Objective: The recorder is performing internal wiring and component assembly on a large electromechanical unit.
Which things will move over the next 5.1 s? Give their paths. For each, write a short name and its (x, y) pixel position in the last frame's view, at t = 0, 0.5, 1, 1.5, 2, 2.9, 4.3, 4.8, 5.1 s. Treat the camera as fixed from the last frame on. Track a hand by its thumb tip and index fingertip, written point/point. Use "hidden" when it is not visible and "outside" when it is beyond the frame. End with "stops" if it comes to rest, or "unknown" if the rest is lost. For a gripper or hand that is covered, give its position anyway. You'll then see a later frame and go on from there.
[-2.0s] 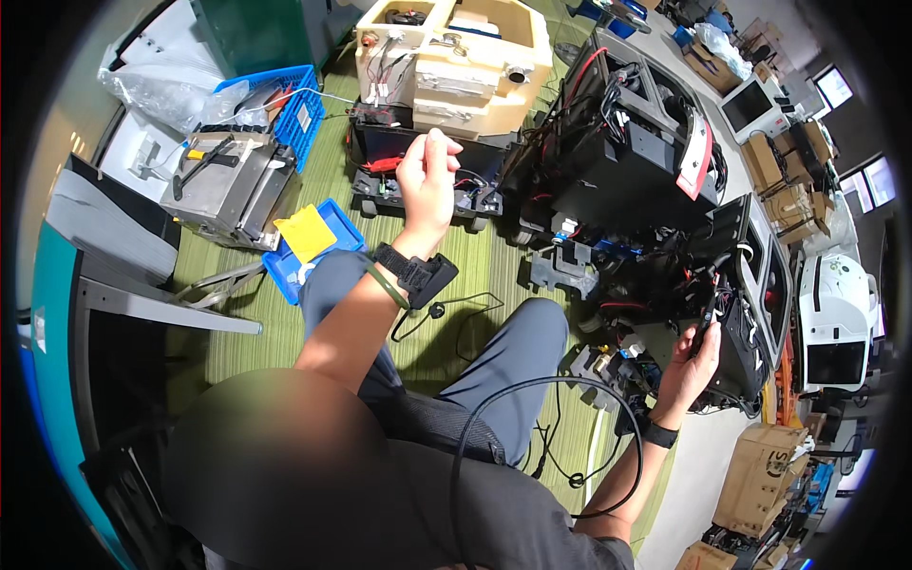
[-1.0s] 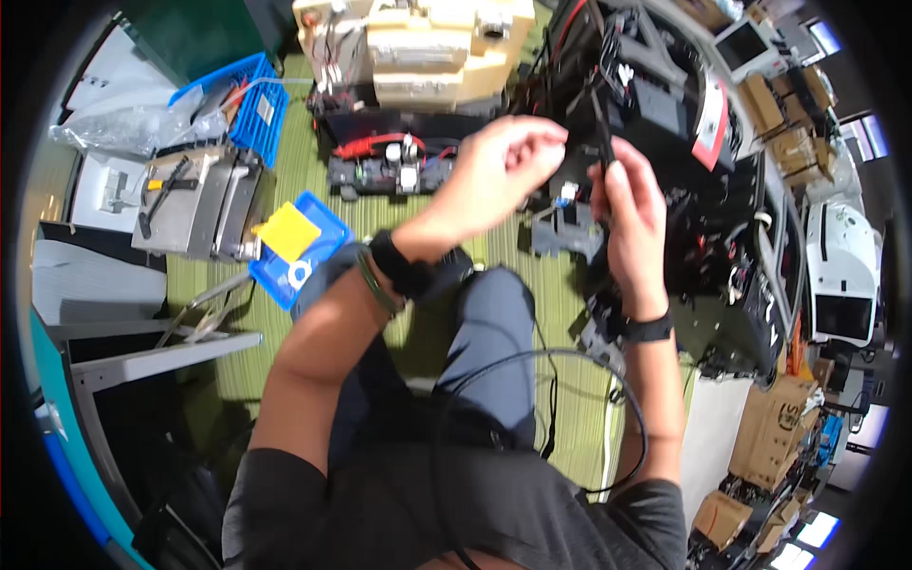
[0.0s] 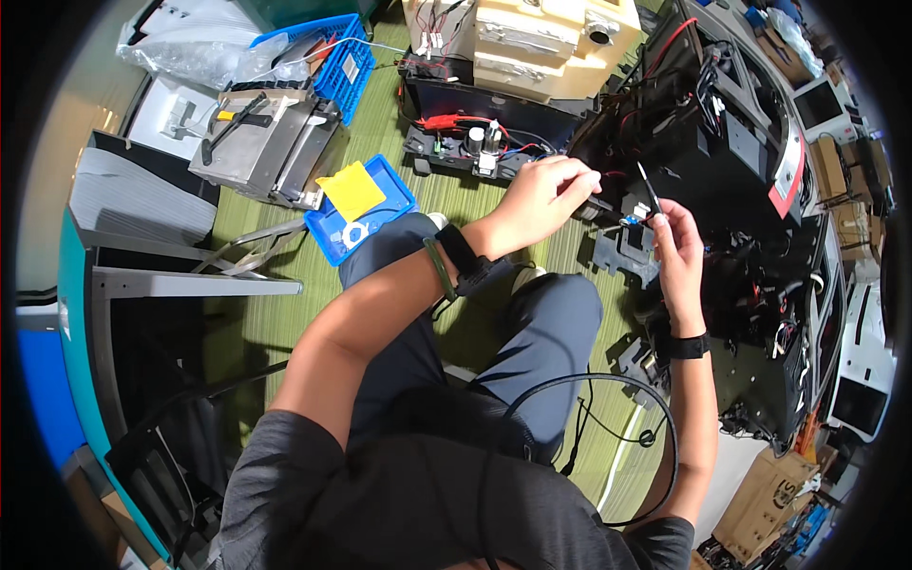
black-handled wire cutters: (650, 194) (606, 171) (579, 207) (563, 200) (550, 180) (543, 175) (542, 179) stops
left hand: (590, 180)/(590, 186) (569, 192)/(571, 197) (578, 203)/(577, 205) (566, 212)/(566, 210) (541, 192)/(537, 193) stops
right hand: (657, 218)/(655, 206) (614, 188)/(612, 183) (580, 213)/(582, 210) (565, 206)/(565, 207) (547, 183)/(554, 186) (537, 184)/(545, 182) stops

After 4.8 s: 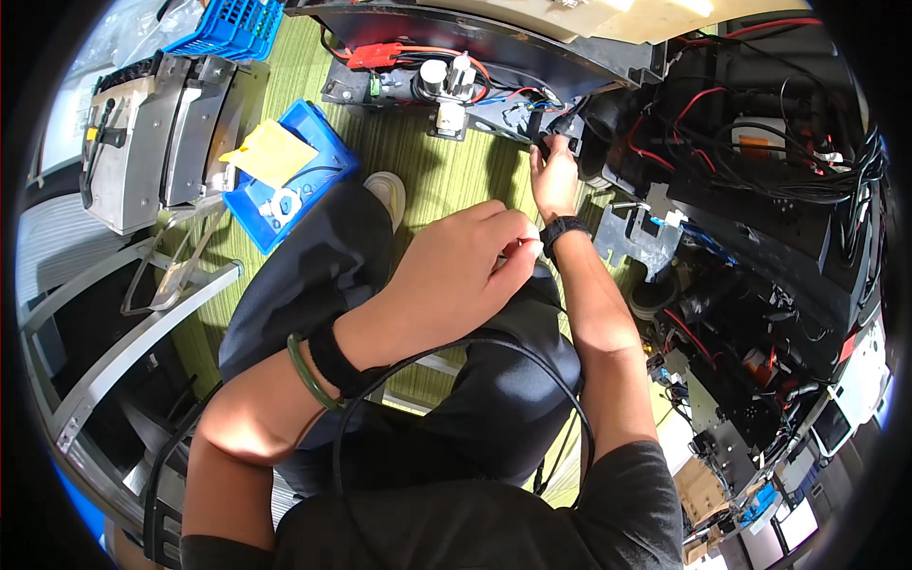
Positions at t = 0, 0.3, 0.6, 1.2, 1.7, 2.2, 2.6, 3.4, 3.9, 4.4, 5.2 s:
black-handled wire cutters: (540, 141) (540, 142) (540, 137) (541, 140) (542, 138) (540, 141) (537, 134) (539, 126) (512, 124) (500, 113) (485, 117)
right hand: (537, 148)/(549, 141) (536, 151)/(546, 140) (534, 150)/(541, 144) (535, 145)/(543, 146) (536, 147)/(547, 143) (536, 151)/(547, 145) (536, 144)/(544, 134) (536, 132)/(545, 132) (516, 142)/(523, 122) (496, 128)/(509, 113) (502, 122)/(491, 140)

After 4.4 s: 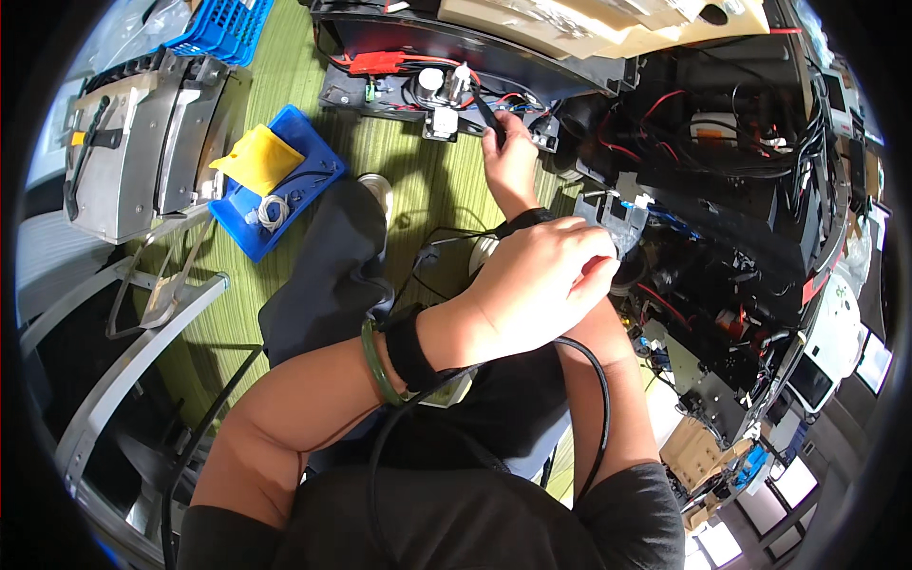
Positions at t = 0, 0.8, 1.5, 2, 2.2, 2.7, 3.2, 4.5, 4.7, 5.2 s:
black-handled wire cutters: (487, 115) (472, 120) (477, 117) (480, 113) (478, 113) (464, 126) (451, 108) (451, 95) stops
left hand: (599, 263)/(596, 254) (606, 277)/(602, 271) (604, 275)/(599, 266) (607, 266)/(600, 258) (602, 263)/(591, 259) (583, 245)/(571, 241) (559, 227)/(548, 221) (532, 206)/(524, 201) stops
right hand: (485, 129)/(496, 115) (489, 124)/(477, 140) (491, 121)/(483, 136) (491, 115)/(488, 133) (484, 114)/(487, 138) (466, 133)/(455, 144) (450, 120)/(435, 129) (447, 101)/(431, 111) stops

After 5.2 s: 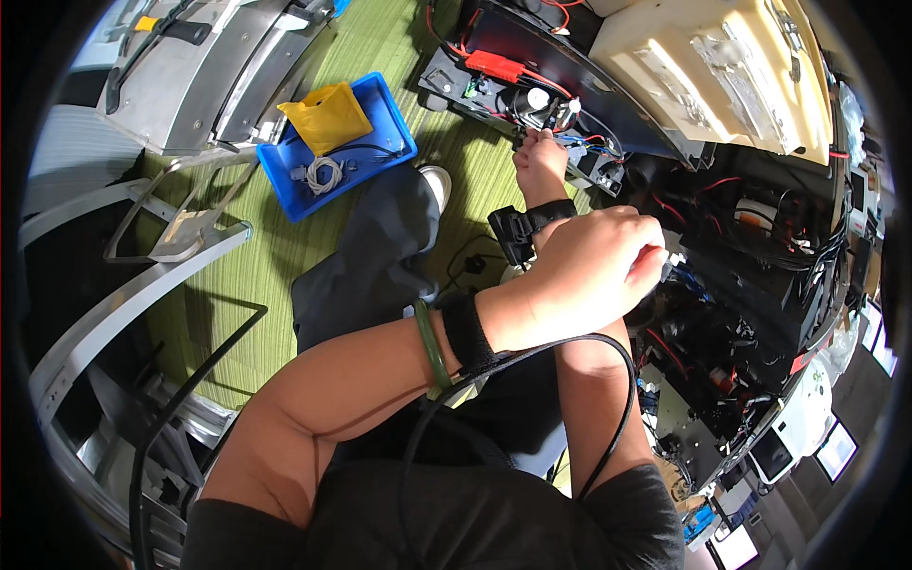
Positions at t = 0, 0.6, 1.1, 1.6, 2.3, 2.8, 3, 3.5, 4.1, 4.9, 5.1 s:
black-handled wire cutters: (551, 121) (554, 123) (553, 128) (549, 131) (540, 122) (551, 127) (550, 127) (521, 134) (503, 118) stops
left hand: (655, 254)/(644, 248) (659, 256)/(650, 249) (658, 258)/(648, 251) (658, 253)/(648, 247) (656, 251)/(647, 244) (656, 249)/(646, 243) (652, 248)/(644, 241) (642, 242)/(634, 236) (623, 226)/(618, 219) (626, 221)/(620, 214) (627, 220)/(623, 212)
right hand: (547, 126)/(528, 131) (551, 127)/(548, 139) (542, 129)/(539, 139) (541, 132)/(534, 141) (529, 125)/(528, 136) (538, 126)/(538, 134) (536, 124)/(534, 135) (513, 136)/(521, 142) (498, 127)/(511, 121) stops

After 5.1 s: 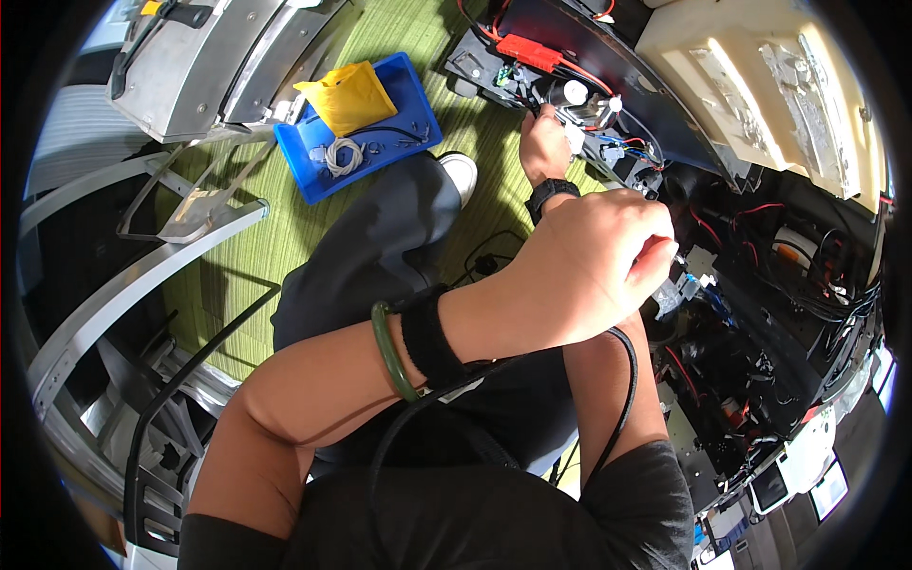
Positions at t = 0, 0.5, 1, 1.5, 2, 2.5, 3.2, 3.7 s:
black-handled wire cutters: (534, 107) (534, 104) (539, 106) (525, 107) (527, 104) (562, 123) (566, 111) (575, 109)
left hand: (660, 250)/(656, 239) (659, 245)/(652, 237) (661, 244)/(654, 236) (660, 238)/(650, 234) (672, 248)/(659, 248) (673, 266)/(659, 263) (675, 265)/(665, 260) (670, 262)/(672, 255)
right hand: (527, 114)/(539, 117) (525, 111)/(536, 117) (529, 111)/(540, 118) (518, 111)/(531, 108) (525, 108)/(535, 106) (559, 131)/(572, 123) (571, 125)/(589, 114) (568, 117)/(576, 121)

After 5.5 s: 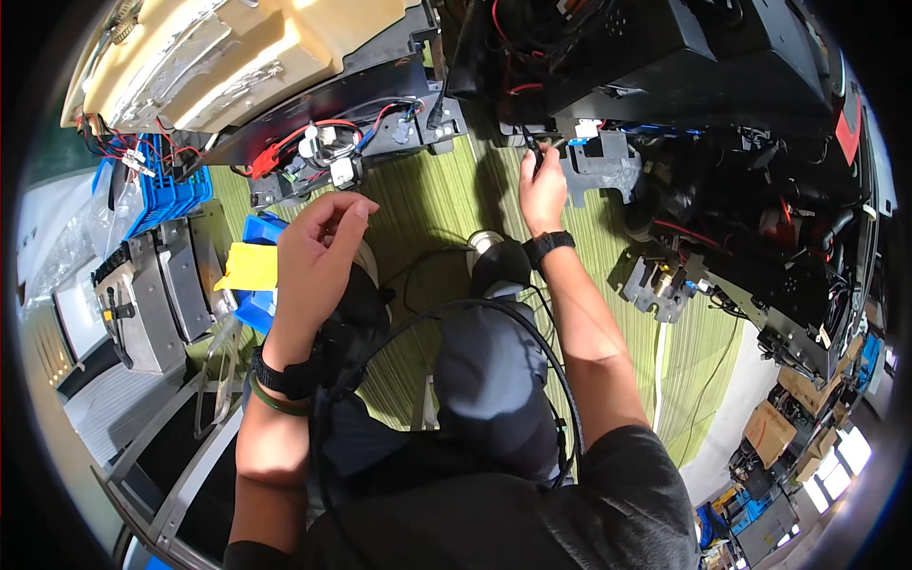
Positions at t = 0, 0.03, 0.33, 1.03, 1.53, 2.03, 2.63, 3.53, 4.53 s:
black-handled wire cutters: (532, 145) (533, 145) (495, 141) (455, 148) (449, 142) (469, 136) (462, 128) (449, 139) (463, 134)
left hand: (363, 206)/(369, 208) (364, 205)/(369, 208) (367, 205)/(373, 207) (368, 204)/(375, 205) (366, 204)/(373, 204) (373, 203)/(379, 204) (372, 200)/(379, 201) (377, 205)/(380, 202) (383, 204)/(384, 196)
right hand: (529, 154)/(539, 149) (532, 154)/(541, 149) (497, 152)/(505, 138) (463, 160)/(471, 149) (454, 154)/(463, 144) (465, 141)/(475, 133) (465, 134)/(474, 127) (447, 148)/(464, 149) (455, 140)/(471, 143)

